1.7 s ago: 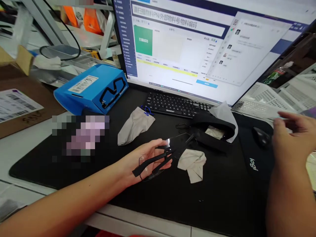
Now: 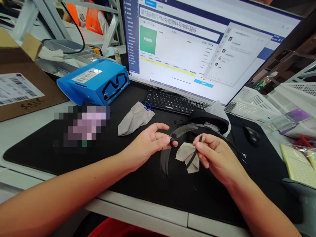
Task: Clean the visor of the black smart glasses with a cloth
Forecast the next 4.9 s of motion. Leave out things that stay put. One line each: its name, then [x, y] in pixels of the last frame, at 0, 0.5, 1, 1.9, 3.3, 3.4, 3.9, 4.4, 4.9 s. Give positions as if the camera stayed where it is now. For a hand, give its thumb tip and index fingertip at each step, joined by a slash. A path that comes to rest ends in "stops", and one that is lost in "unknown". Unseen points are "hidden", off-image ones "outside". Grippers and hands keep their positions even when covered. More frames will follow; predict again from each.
black smart glasses: [179, 140] [175, 130] [182, 145] [180, 142] [179, 148] [180, 148] [179, 147] [171, 124] [155, 121]
left hand: [172, 138]/[168, 129] [162, 148]/[145, 120] [170, 165]/[171, 165] [170, 165]/[162, 168] [171, 167]/[161, 170] [169, 165]/[161, 170] [168, 167]/[164, 170] [157, 145]/[139, 127] [145, 107]/[144, 114]
right hand: [194, 142]/[192, 148] [191, 138]/[189, 138] [189, 135]/[189, 136] [189, 137]/[190, 139] [191, 137]/[191, 139] [190, 137]/[190, 139] [190, 138]/[190, 140] [186, 146]/[188, 148] [251, 153]/[246, 132]

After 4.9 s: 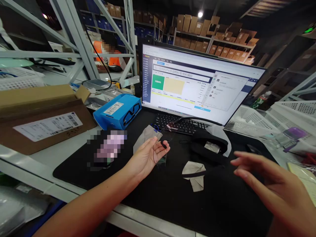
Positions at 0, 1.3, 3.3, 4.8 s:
black smart glasses: [165, 145] [174, 159] [179, 157] [171, 146]
left hand: [158, 135]/[157, 139] [175, 165]/[175, 148] [178, 159]/[176, 147] [175, 151]/[169, 141]
right hand: [236, 171]/[233, 154] [217, 164]/[215, 163] outside/[298, 221] outside

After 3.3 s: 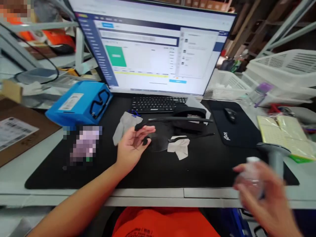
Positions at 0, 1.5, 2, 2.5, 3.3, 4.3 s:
black smart glasses: [152, 137] [142, 128] [148, 132] [143, 134] [141, 148] [150, 147]
light grey cleaning cloth: [179, 147] [179, 147] [179, 147] [179, 147] [168, 145] [167, 146]
small clear spray bottle: [251, 180] [276, 168] hidden hidden hidden hidden
left hand: [152, 139]/[147, 129] [147, 132]/[139, 124] [149, 134]/[142, 126] [142, 136]/[137, 126] [146, 148]/[139, 135] [151, 148]/[143, 137]
right hand: [240, 182]/[252, 160] [272, 164]/[309, 149] unknown

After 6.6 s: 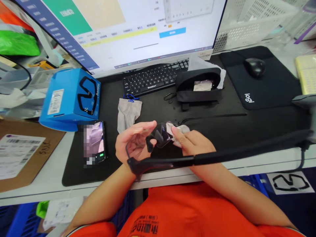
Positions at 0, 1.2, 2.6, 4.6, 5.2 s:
black smart glasses: [155, 138] [135, 148] [148, 142] [156, 144] [153, 146]
light grey cleaning cloth: [178, 132] [186, 144] [167, 136] [170, 133] [173, 136]
left hand: [158, 140]/[145, 130] [143, 147]/[120, 139] [154, 141]/[137, 134] unknown
right hand: [180, 144]/[168, 132] [193, 150]/[192, 137] [183, 137]/[181, 132] [170, 122]/[190, 134] [169, 126]/[189, 136]

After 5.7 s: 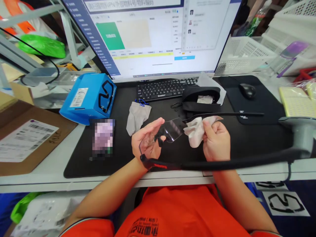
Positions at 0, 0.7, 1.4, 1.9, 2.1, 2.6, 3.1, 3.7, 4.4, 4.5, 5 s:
black smart glasses: [160, 137] [158, 137] [155, 134] [150, 130] [146, 132] [142, 131] [139, 132] [135, 127] [134, 121] [135, 116] [198, 86]
light grey cleaning cloth: [197, 130] [204, 133] [212, 131] [240, 121] [222, 130] [217, 128] [213, 131] [211, 129] [211, 130] [211, 130] [216, 130]
left hand: [164, 136]/[155, 128] [163, 136]/[153, 127] [157, 133]/[144, 125] [152, 131]/[137, 123] [150, 132]/[133, 125] [147, 130]/[127, 123] [144, 128]/[128, 121] [139, 125]/[124, 118] [140, 119]/[121, 111] [142, 114]/[121, 104] [211, 69]/[179, 36]
right hand: [205, 121]/[213, 134] [214, 129]/[223, 134] [219, 132]/[223, 128] [235, 126]/[238, 119] [223, 128]/[222, 118] [212, 117]/[210, 114] [213, 119]/[213, 122] [212, 119]/[210, 118] [213, 120]/[210, 117] [214, 120]/[211, 117] [221, 116]/[214, 115]

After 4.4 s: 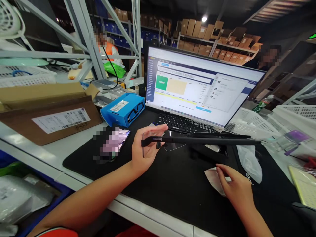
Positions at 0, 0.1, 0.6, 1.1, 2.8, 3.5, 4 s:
black smart glasses: [161, 140] [165, 137] [219, 136] [302, 155] [242, 0] [257, 21] [247, 31]
left hand: [165, 140]/[157, 130] [170, 138]/[162, 126] [227, 131]/[215, 114] [304, 148]/[310, 118] [239, 16]/[235, 5] outside/[258, 12] [261, 15]/[246, 24]
right hand: [219, 169]/[216, 166] [220, 169]/[217, 166] [227, 168]/[220, 164] [224, 165]/[216, 161] [223, 163]/[216, 161] [222, 164]/[218, 163] [225, 165]/[219, 163]

